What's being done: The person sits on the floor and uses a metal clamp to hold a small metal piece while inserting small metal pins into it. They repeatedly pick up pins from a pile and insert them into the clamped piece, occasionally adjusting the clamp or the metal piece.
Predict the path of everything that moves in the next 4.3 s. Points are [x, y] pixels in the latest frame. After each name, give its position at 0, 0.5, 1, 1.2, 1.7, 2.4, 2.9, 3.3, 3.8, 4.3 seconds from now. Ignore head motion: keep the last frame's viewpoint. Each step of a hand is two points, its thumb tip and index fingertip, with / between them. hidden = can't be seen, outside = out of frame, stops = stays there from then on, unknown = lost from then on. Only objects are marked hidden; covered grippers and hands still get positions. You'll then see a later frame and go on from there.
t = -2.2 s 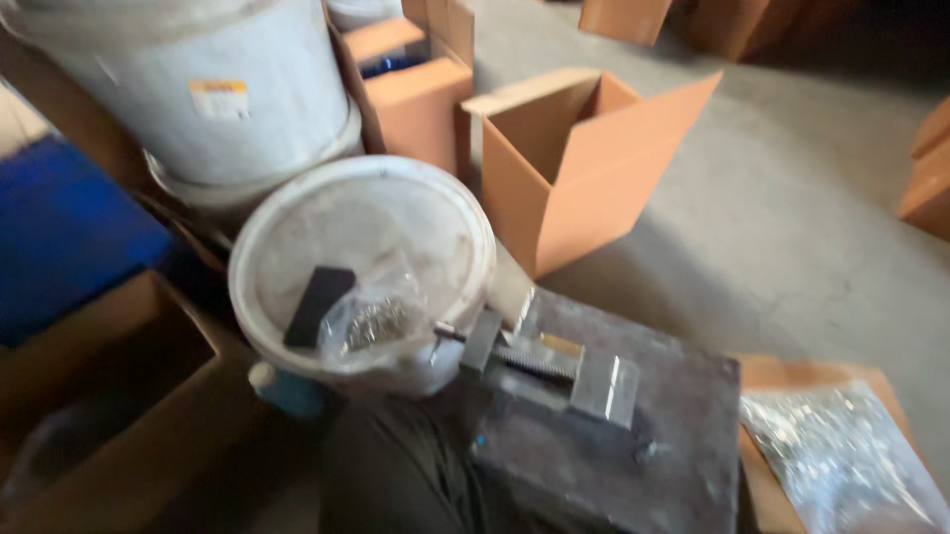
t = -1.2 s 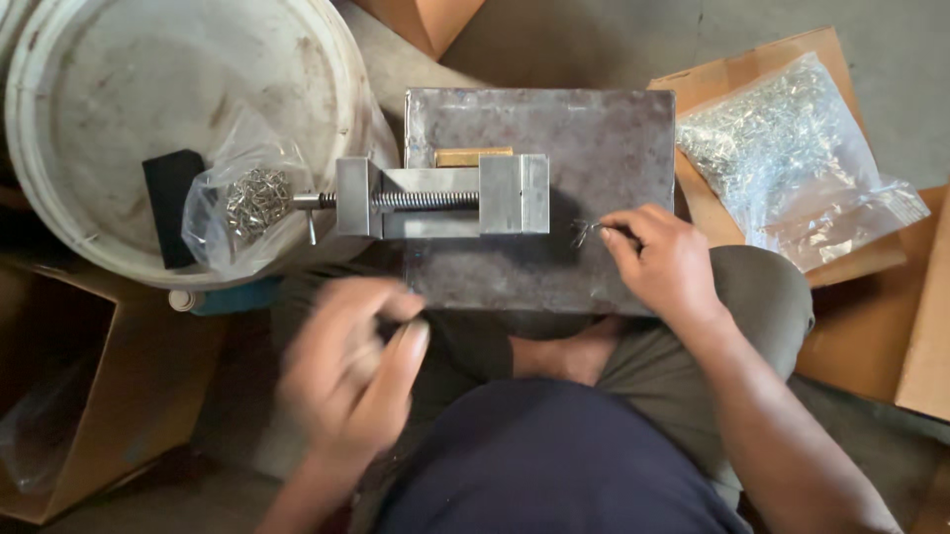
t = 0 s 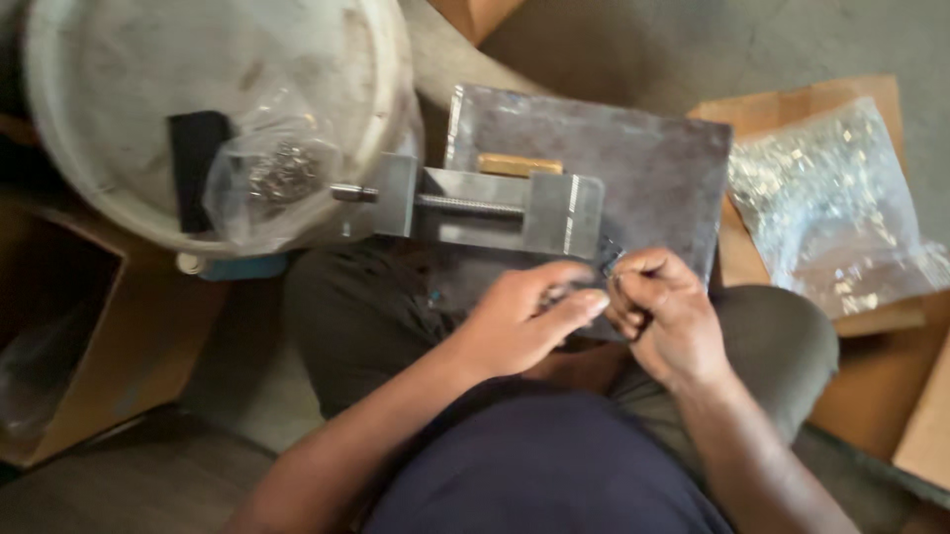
brass bar: [520, 165] [520, 165] [520, 165] [520, 165] [512, 151] [726, 102] [644, 134] [635, 138] [621, 143] [606, 150]
steel screw vise: [484, 206] [484, 206] [484, 206] [484, 206] [503, 199] [517, 181] [508, 194] stops
left hand: [586, 305]/[589, 297] [583, 304]/[577, 329] [466, 285]/[475, 299] [334, 221]/[327, 215] [376, 139]/[375, 176] [646, 246]/[578, 125] [587, 253]/[567, 165] [567, 246]/[570, 165] [559, 231]/[570, 162] [553, 228]/[566, 160]
right hand: [636, 277]/[632, 273] [601, 297]/[598, 285] [666, 256]/[672, 235] [655, 204]/[664, 171] [525, 166]/[507, 129] [778, 29]/[746, 42] [723, 36]/[680, 122] [711, 52]/[667, 136] [668, 73]/[643, 143] [704, 93]/[662, 155]

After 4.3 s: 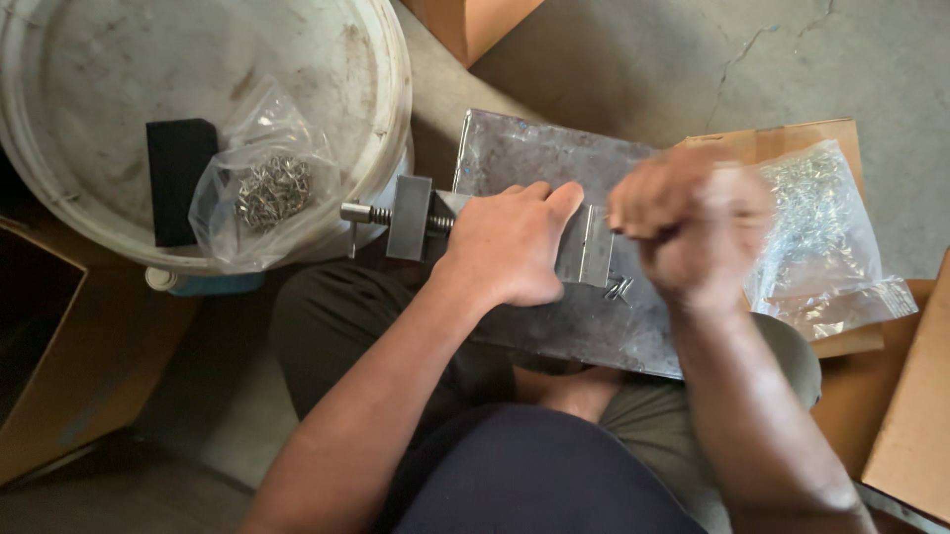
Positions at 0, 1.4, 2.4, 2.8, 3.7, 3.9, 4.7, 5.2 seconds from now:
brass bar: [623, 230] [582, 284] hidden hidden hidden [529, 188] hidden hidden
steel screw vise: [499, 231] [500, 220] [515, 228] [521, 235] [497, 231] [497, 231] [518, 230] [534, 231]
left hand: [543, 270]/[563, 206] [545, 277]/[564, 202] [554, 287]/[577, 208] [566, 299]/[586, 214] [506, 320]/[472, 279] [333, 233]/[298, 202] [339, 133]/[348, 116] [303, 98]/[334, 112]
right hand: [712, 179]/[661, 223] [664, 271]/[628, 293] [742, 227]/[672, 253] [711, 186]/[658, 225] [517, 187]/[516, 162] [525, 171]/[526, 148] [501, 272]/[549, 177] [511, 275]/[563, 174]

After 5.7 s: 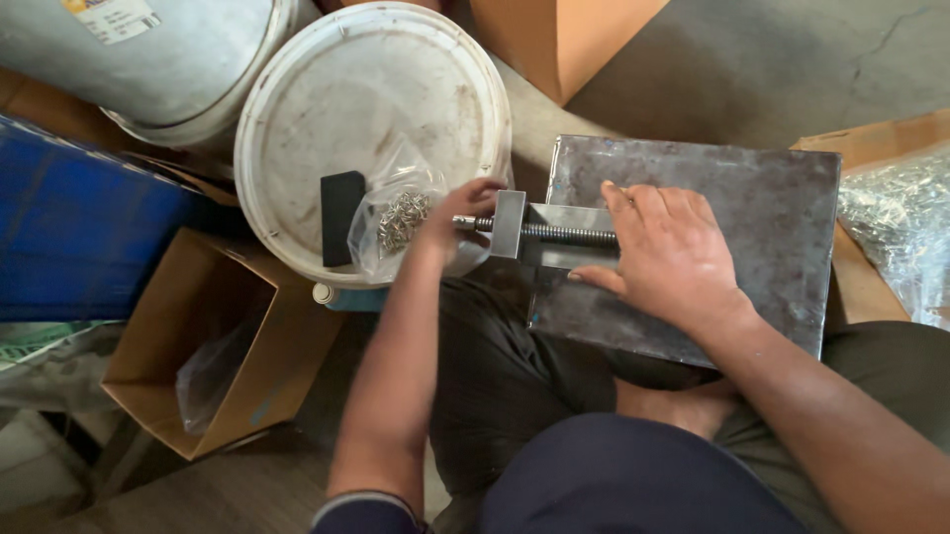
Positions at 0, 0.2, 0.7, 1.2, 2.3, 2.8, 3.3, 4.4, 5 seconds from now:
steel screw vise: [586, 237] [584, 235] [567, 238] [566, 238] [565, 234] [539, 238] [547, 234] stops
handful of metal pins: hidden hidden hidden hidden hidden [607, 301] [609, 293] [346, 190] hidden
left hand: [501, 196]/[507, 184] [466, 220]/[480, 205] [483, 307]/[494, 312] [601, 312]/[617, 313] [441, 262]/[443, 261] [599, 278]/[636, 280] [590, 266]/[635, 268] [327, 164]/[337, 169] [301, 218]/[314, 218]
right hand: [579, 275]/[608, 183] [579, 275]/[606, 182] [644, 296]/[687, 162] [627, 287]/[644, 194] [625, 282]/[643, 192] [617, 297]/[627, 200] [641, 330]/[668, 249] [718, 294]/[723, 277] [715, 309]/[709, 298]

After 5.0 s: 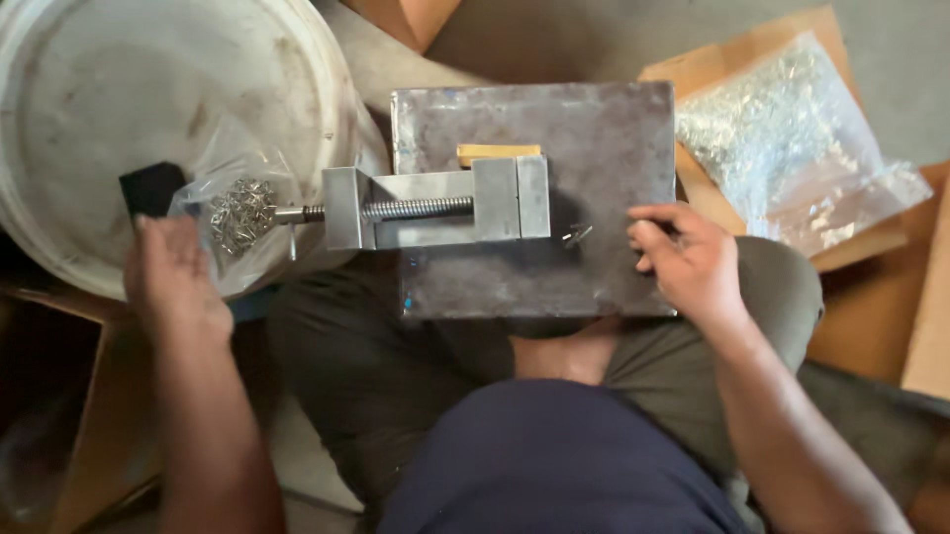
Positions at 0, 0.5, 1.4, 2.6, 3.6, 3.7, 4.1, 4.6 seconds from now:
small metal pin: hidden hidden [552, 280] [527, 305] [592, 259] [594, 260] [585, 268] [583, 267]
left hand: [144, 222]/[169, 216] [235, 285]/[245, 288] [540, 282]/[552, 299] [443, 300]/[443, 292] [302, 218]/[310, 191] [314, 230]/[315, 196] [309, 214]/[304, 192] [314, 212]/[286, 177]
right hand: [637, 227]/[629, 216] [590, 237]/[593, 216] [561, 281]/[560, 279] [533, 311]/[531, 295] [602, 269]/[600, 259] [608, 268]/[603, 256] [600, 272]/[594, 263] [598, 271]/[591, 261]

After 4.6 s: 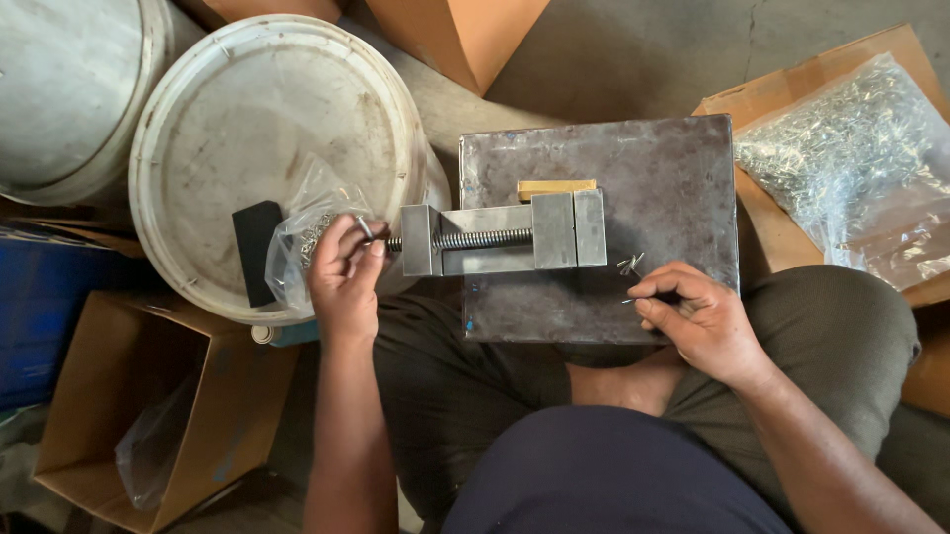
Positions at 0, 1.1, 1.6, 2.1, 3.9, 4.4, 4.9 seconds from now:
black smartphone: [258, 252] [258, 252] [258, 252] [222, 216] [203, 231] [240, 245] [268, 239]
steel screw vise: [503, 236] [493, 219] stops
small metal pin: [628, 301] [587, 192] hidden hidden hidden hidden hidden
left hand: [379, 244]/[356, 213] [372, 266]/[359, 246] [345, 301]/[319, 292] [234, 247]/[193, 243] [182, 273]/[174, 263] [239, 260]/[232, 271] [400, 298]/[403, 291]
right hand: [643, 305]/[635, 295] [602, 203]/[589, 169] [615, 204]/[569, 157] [688, 233]/[688, 204] unknown

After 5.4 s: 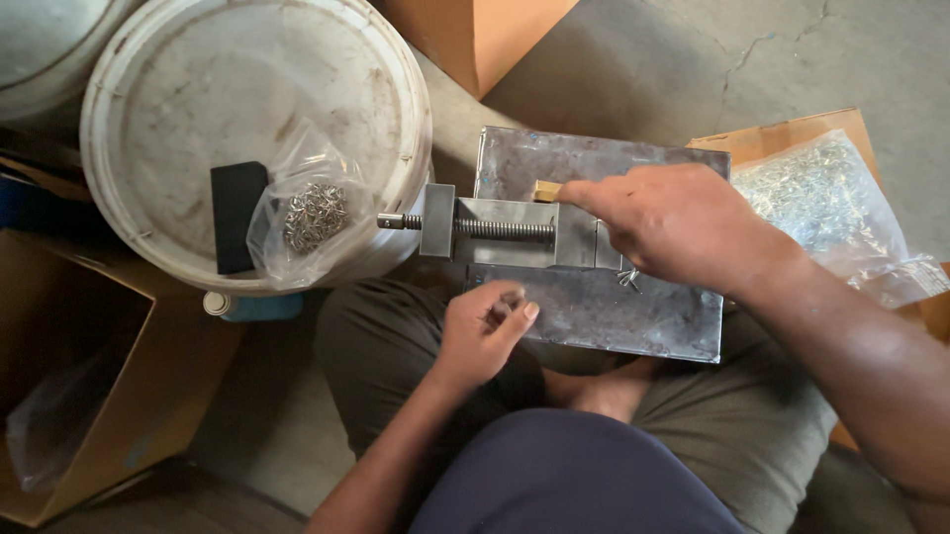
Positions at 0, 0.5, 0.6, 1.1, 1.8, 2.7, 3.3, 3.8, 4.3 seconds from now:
small metal pin: hidden hidden hidden hidden [622, 305] [606, 330] [607, 333] [608, 336] [595, 246]
left hand: [530, 310]/[524, 301] [526, 317]/[520, 306] [528, 320]/[522, 306] [570, 346]/[564, 325] [621, 341]/[604, 320] [605, 337]/[600, 331] [613, 348]/[599, 344] [604, 344]/[595, 339] [595, 330]/[589, 303]
right hand: [618, 229]/[566, 190] [644, 227]/[623, 184] [669, 239]/[667, 207] [645, 308]/[651, 297] [634, 309]/[639, 305] [613, 336]/[612, 322] [612, 345]/[610, 325] [616, 340]/[618, 331] [609, 248]/[612, 237]

